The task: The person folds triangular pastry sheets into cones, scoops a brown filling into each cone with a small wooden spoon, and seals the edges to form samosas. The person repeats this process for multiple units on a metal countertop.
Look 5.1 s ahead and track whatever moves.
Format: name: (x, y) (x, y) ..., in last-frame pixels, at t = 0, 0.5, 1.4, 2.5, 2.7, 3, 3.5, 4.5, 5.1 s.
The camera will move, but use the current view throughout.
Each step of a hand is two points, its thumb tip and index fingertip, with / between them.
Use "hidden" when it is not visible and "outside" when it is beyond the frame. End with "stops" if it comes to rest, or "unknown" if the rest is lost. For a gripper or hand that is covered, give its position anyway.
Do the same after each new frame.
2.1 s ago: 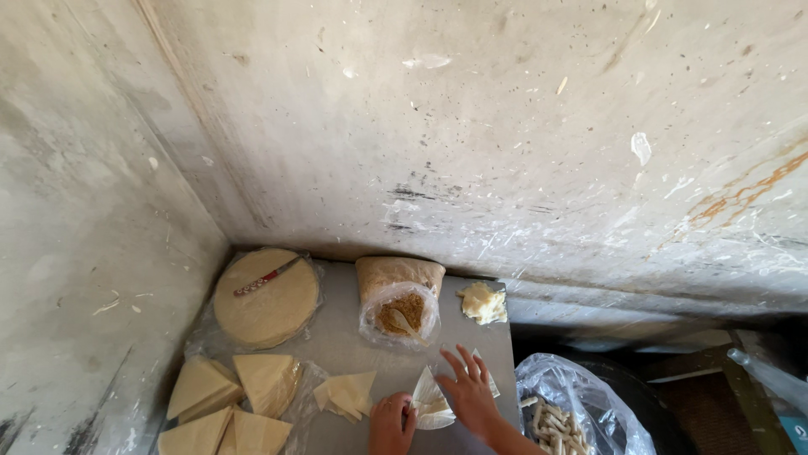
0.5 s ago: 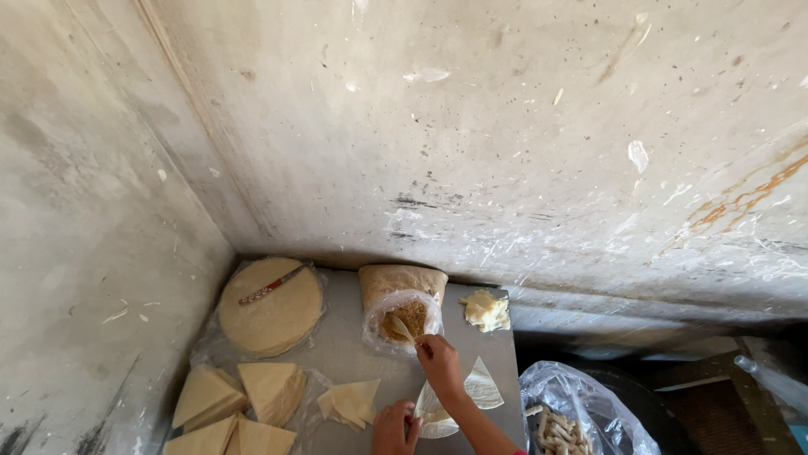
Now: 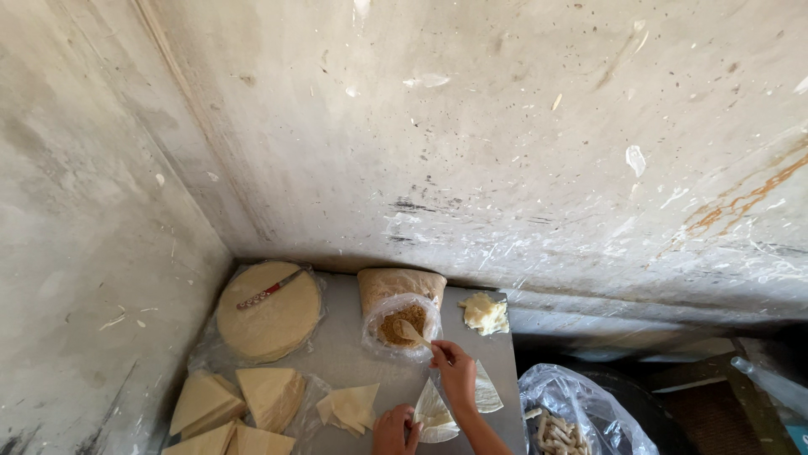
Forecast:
small spoon: (413, 334) (443, 410) (453, 424) (406, 333) stops
left hand: (422, 422)/(412, 405) (420, 426)/(412, 407) (417, 423)/(410, 404) (417, 425)/(409, 405) (419, 430)/(410, 406) (422, 440)/(415, 408) (415, 441)/(418, 421) (415, 441)/(420, 421) (422, 429)/(421, 422)
right hand: (435, 349)/(433, 344) (478, 414)/(474, 409) (484, 441)/(482, 437) (456, 375)/(457, 358) (460, 409)/(463, 394) stops

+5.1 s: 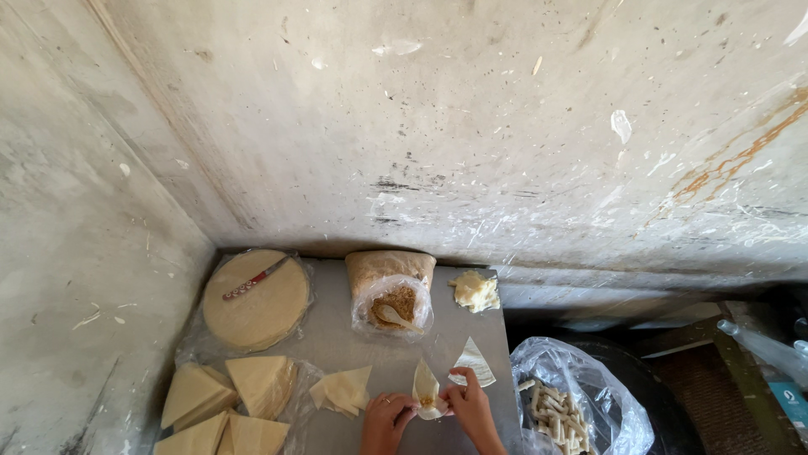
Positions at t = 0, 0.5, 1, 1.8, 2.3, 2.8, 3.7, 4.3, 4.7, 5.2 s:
triangular pastry sheet: (427, 393) (424, 391) (422, 388) (421, 389) (423, 389) (425, 384) (420, 363) (530, 363) hidden hidden
left hand: (414, 411)/(412, 404) (413, 400)/(410, 395) (415, 399)/(412, 394) (414, 400)/(409, 395) (420, 403)/(411, 395) (415, 380)/(410, 363) (396, 400)/(390, 385) (435, 446)/(433, 409) (434, 433)/(441, 413) (434, 403)/(423, 375)
right hand: (450, 386)/(451, 373) (443, 409)/(436, 381) (431, 403)/(432, 395) (428, 399)/(436, 396) (434, 403)/(432, 394) (439, 394)/(433, 382) (437, 374)/(420, 353) (539, 374)/(539, 366) (583, 416)/(584, 413) (561, 400)/(584, 391)

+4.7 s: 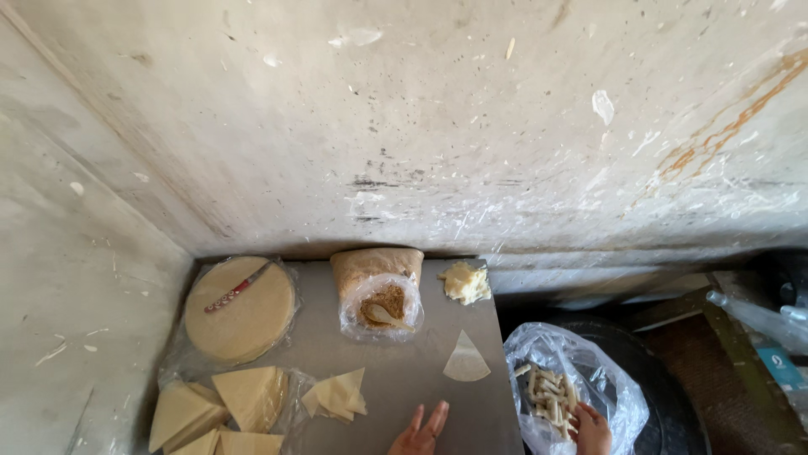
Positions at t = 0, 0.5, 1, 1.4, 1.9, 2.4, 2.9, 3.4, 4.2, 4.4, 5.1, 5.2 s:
triangular pastry sheet: (466, 360) (466, 360) (465, 370) (460, 361) (428, 398) stops
small stack of triangular pastry sheets: (335, 394) (335, 394) (335, 394) (335, 394) (344, 403) (356, 395) (371, 425) (367, 432) stops
triangular pastry sheet: hidden hidden hidden hidden hidden hidden (334, 366) (403, 383) (425, 396) (431, 394) (432, 401) (432, 401)
left hand: (431, 431)/(437, 410) (429, 403)/(415, 376) (373, 315)/(361, 310) (346, 365)/(342, 362) (339, 379)/(334, 375) (347, 373)/(346, 371) (327, 368)/(324, 372) (393, 372)/(394, 370) (411, 389)/(417, 378) (423, 406)/(415, 377) (422, 408)/(415, 378) (422, 401)/(414, 382)
right hand: (577, 398)/(578, 395) (555, 384)/(576, 374) (456, 397)/(459, 386) (469, 363)/(468, 362) (436, 410)/(424, 395) (396, 389)/(392, 381) (396, 389)/(391, 381) (416, 371)/(415, 369) (433, 382)/(431, 378) (444, 386)/(442, 384) (443, 401)/(442, 386) (444, 400)/(442, 384)

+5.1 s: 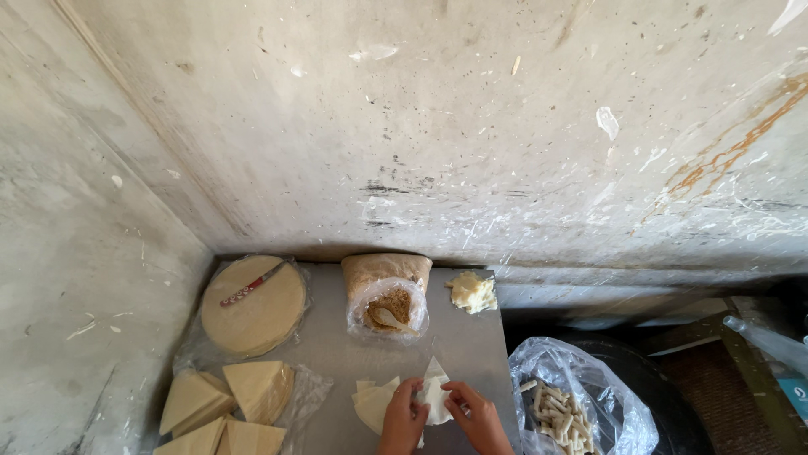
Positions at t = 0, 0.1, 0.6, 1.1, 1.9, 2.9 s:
triangular pastry sheet: (436, 402) (436, 401) (437, 401) (438, 422) (431, 405) (437, 403)
left hand: (426, 408)/(420, 378) (426, 401)/(419, 382) (417, 389)/(436, 395) (436, 416)/(440, 417) (424, 403)/(414, 388) (422, 405)/(415, 388)
right hand: (446, 401)/(447, 387) (447, 401)/(446, 385) (442, 400)/(446, 376) (444, 409)/(444, 377) (441, 402)/(449, 388) (474, 364)/(478, 351)

